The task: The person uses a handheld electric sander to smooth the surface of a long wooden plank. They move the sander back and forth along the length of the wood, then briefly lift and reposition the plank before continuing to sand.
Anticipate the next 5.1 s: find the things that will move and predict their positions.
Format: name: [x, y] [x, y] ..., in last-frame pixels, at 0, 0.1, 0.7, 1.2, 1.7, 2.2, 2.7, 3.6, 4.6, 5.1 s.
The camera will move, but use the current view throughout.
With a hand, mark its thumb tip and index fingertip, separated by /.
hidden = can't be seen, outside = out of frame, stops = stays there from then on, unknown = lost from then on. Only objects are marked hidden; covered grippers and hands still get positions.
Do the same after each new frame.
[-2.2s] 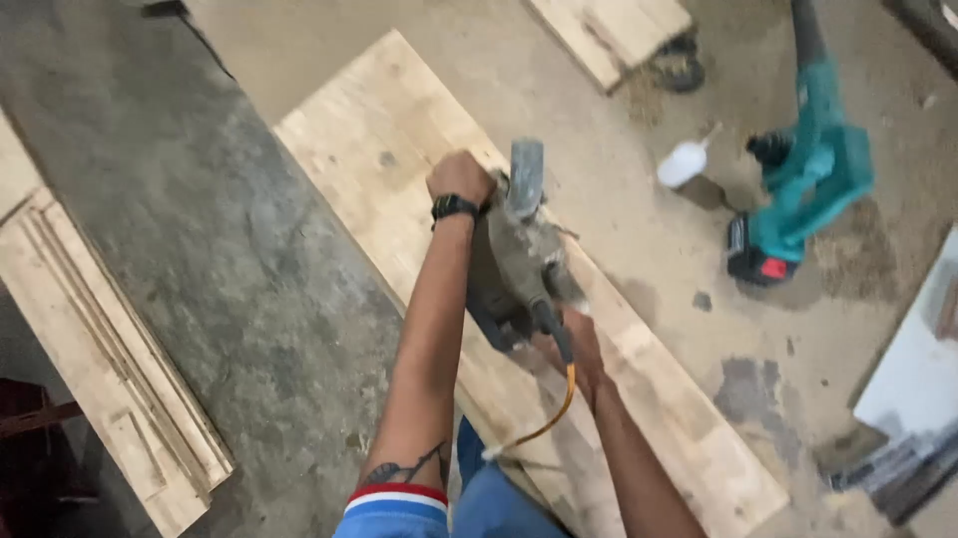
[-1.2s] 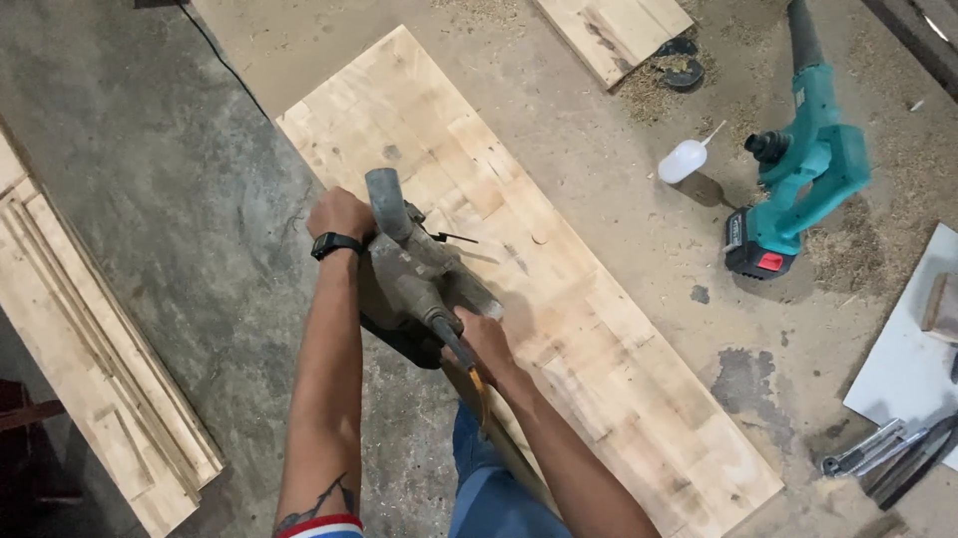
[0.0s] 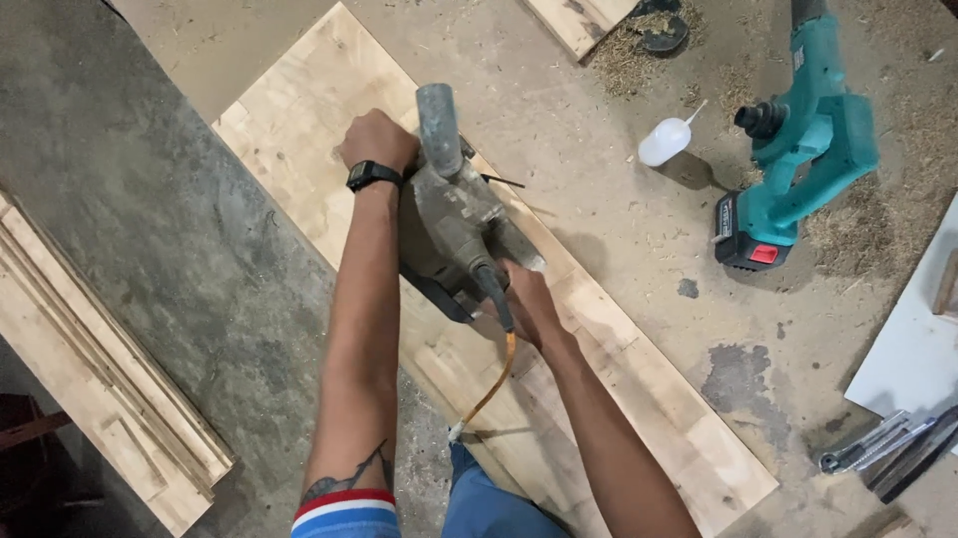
grey electric belt sander: [452, 227] [463, 221] [518, 206] [563, 249] [636, 357] [725, 482] [677, 512] [472, 402] [469, 307] [535, 282]
left hand: [393, 138]/[395, 141] [404, 134]/[404, 137] [470, 114]/[465, 117] [514, 146]/[513, 161] [601, 257]/[584, 271] [701, 409]/[688, 417] [643, 430]/[635, 442] [416, 320]/[417, 323] [414, 219]/[413, 224] [487, 185]/[484, 188]
right hand: [496, 257]/[485, 274] [506, 258]/[494, 269] [547, 289]/[547, 274] [582, 325]/[585, 304] [671, 434]/[669, 418] outside outside [520, 447]/[509, 439] [510, 350]/[503, 350] [548, 354]/[559, 347]

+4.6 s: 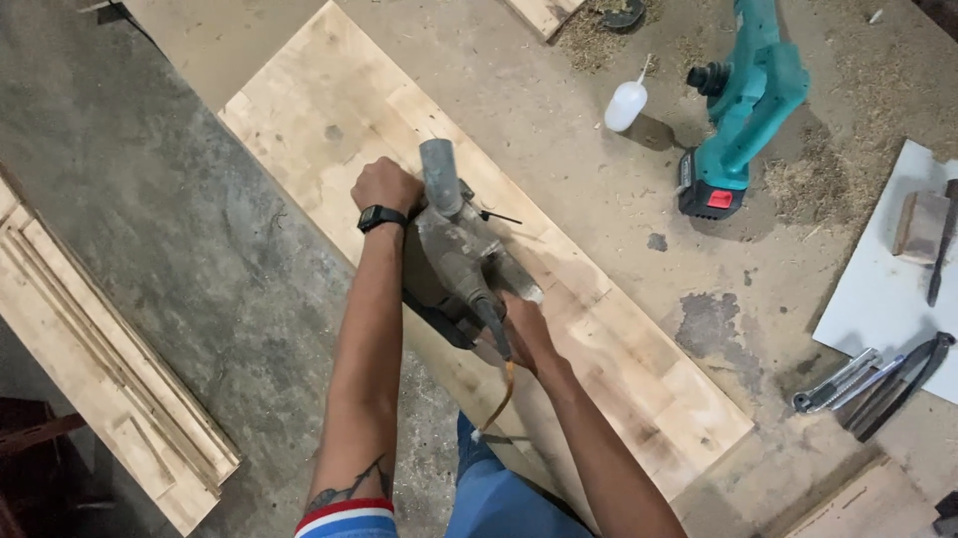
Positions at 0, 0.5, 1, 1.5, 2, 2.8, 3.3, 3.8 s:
grey electric belt sander: [452, 262] [512, 235] [554, 235] [517, 270] [458, 296] [448, 325] [506, 373] [403, 274]
left hand: [398, 180]/[398, 187] [464, 147]/[463, 151] [512, 142]/[513, 152] [475, 178]/[474, 182] [408, 212]/[411, 217] [396, 247]/[398, 252] [452, 290]/[456, 303] [342, 196]/[349, 204]
right hand: [491, 300]/[486, 302] [525, 298]/[536, 294] [564, 306]/[576, 300] [534, 339]/[546, 331] [480, 354]/[492, 350] [490, 381]/[487, 371] [552, 436]/[545, 418] [433, 317]/[434, 319]

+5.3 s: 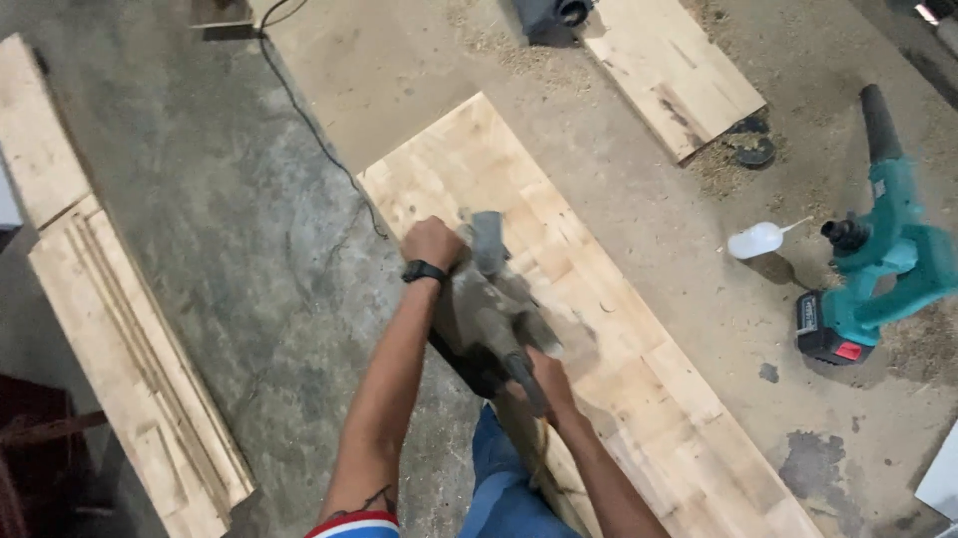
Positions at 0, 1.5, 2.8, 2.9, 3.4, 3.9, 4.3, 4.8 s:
grey electric belt sander: [482, 314] [424, 146] [505, 167] [495, 170] [443, 200] [413, 233] [400, 247] [438, 224]
left hand: [442, 233]/[443, 239] [377, 78]/[381, 93] [468, 97]/[467, 106] [460, 106]/[460, 111] [402, 130]/[406, 142] [365, 167]/[366, 182] [349, 177]/[358, 196] [391, 160]/[396, 172]
right hand: [504, 382]/[520, 352] [467, 183]/[462, 182] [526, 205]/[528, 218] [521, 210]/[520, 227] [483, 242]/[476, 234] [460, 273]/[445, 260] [451, 285]/[434, 277] [483, 263]/[472, 256]

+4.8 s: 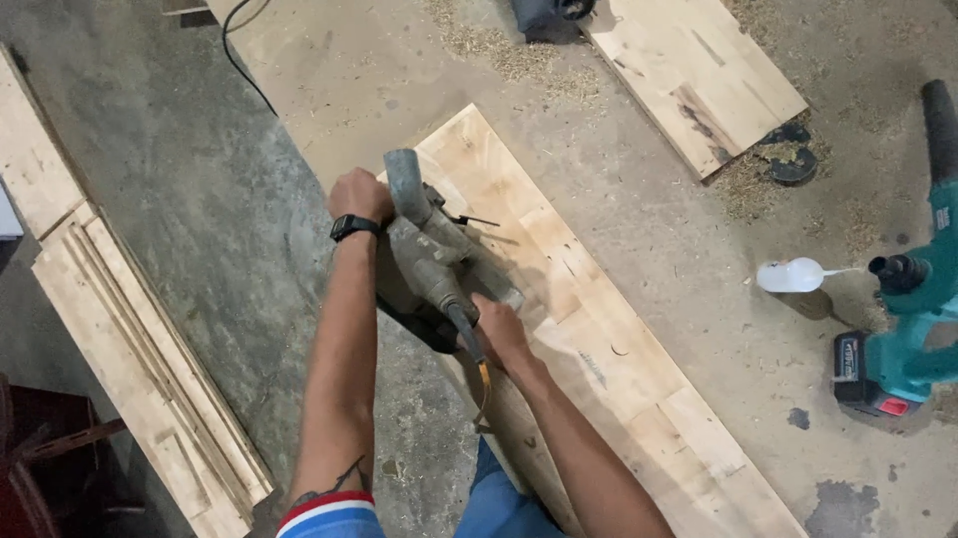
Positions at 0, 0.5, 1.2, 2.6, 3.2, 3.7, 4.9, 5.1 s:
grey electric belt sander: [427, 262] [479, 230] [557, 206] [439, 310] [448, 345] [501, 326] [615, 291] [600, 304]
left hand: [371, 192]/[378, 204] [433, 149]/[432, 153] [519, 116]/[514, 119] [381, 229]/[385, 240] [388, 269]/[395, 279] [451, 243]/[449, 245] [582, 198]/[573, 196] [559, 202]/[556, 207]
right hand: [477, 307]/[465, 296] [516, 286]/[514, 277] [569, 284]/[571, 272] [480, 360]/[471, 350] [497, 399]/[482, 377] [537, 379]/[531, 363] [635, 379]/[634, 365] [633, 368]/[627, 382]

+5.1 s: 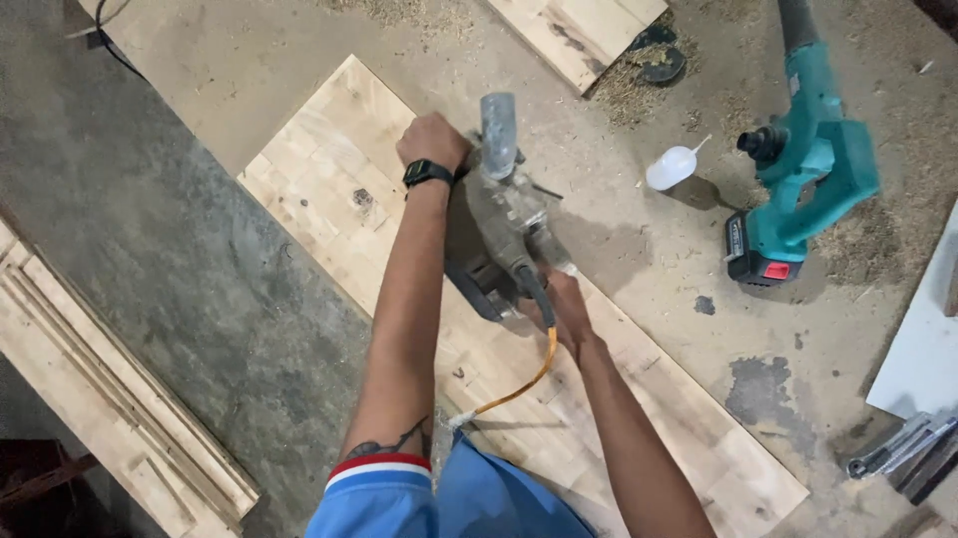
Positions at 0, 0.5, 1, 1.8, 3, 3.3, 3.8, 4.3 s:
grey electric belt sander: [494, 224] [445, 272] [405, 307] [425, 328] [551, 261] [592, 300] [656, 367] [566, 268]
long light wooden plank: [504, 341] [504, 341] [504, 341] [504, 341] [504, 341] [504, 341] [504, 341] [527, 347]
left hand: [443, 133]/[444, 140] [394, 186]/[395, 187] [346, 229]/[351, 236] [363, 253]/[369, 260] [505, 177]/[498, 175] [543, 210]/[542, 219] [634, 279]/[610, 282] [381, 296]/[361, 311]
right hand: [525, 274]/[525, 290] [475, 322]/[486, 328] [452, 359]/[449, 343] [472, 365]/[468, 360] [573, 344]/[575, 311] [646, 339]/[627, 347] [673, 440]/[683, 395] [632, 333]/[631, 321]

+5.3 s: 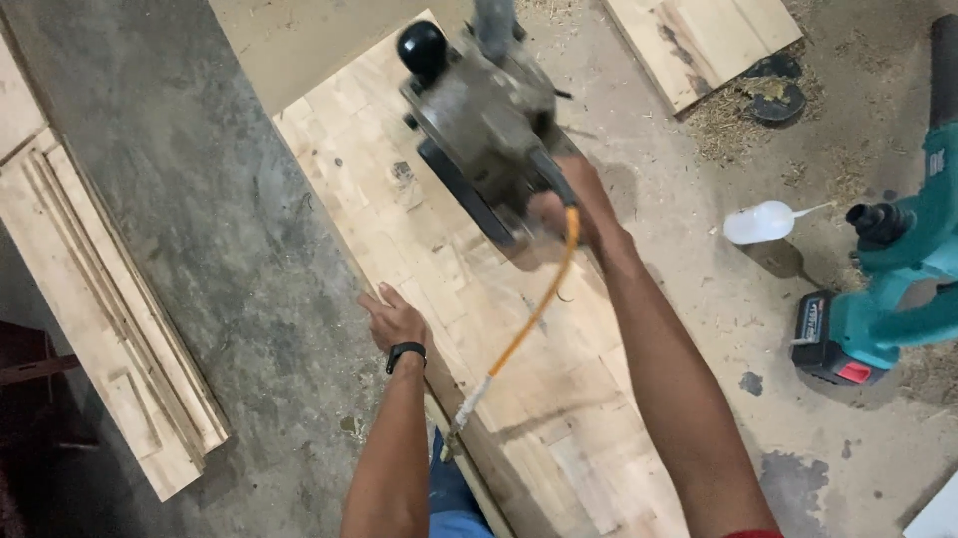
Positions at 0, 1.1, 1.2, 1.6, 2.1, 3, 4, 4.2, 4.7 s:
grey electric belt sander: [484, 131] [465, 94] [450, 72] [412, 30] [404, 31] [398, 44] [312, 83] [295, 99] [274, 95]
long light wooden plank: [524, 341] [511, 337] [510, 337] [509, 332] [475, 327] [397, 170] stops
left hand: [382, 284]/[369, 293] [379, 285]/[376, 295] [381, 286]/[377, 297] [385, 291]/[379, 301] [389, 286]/[384, 295] outside [258, 2]/[262, 9] [238, 22]/[244, 37] [212, 20]/[226, 40]
right hand: [542, 186]/[542, 191] [520, 162]/[514, 162] [500, 141]/[491, 141] [450, 86]/[453, 104] [435, 99]/[446, 82] [419, 115]/[422, 113] [347, 161]/[359, 137] [334, 157]/[337, 143] [315, 138]/[314, 134]

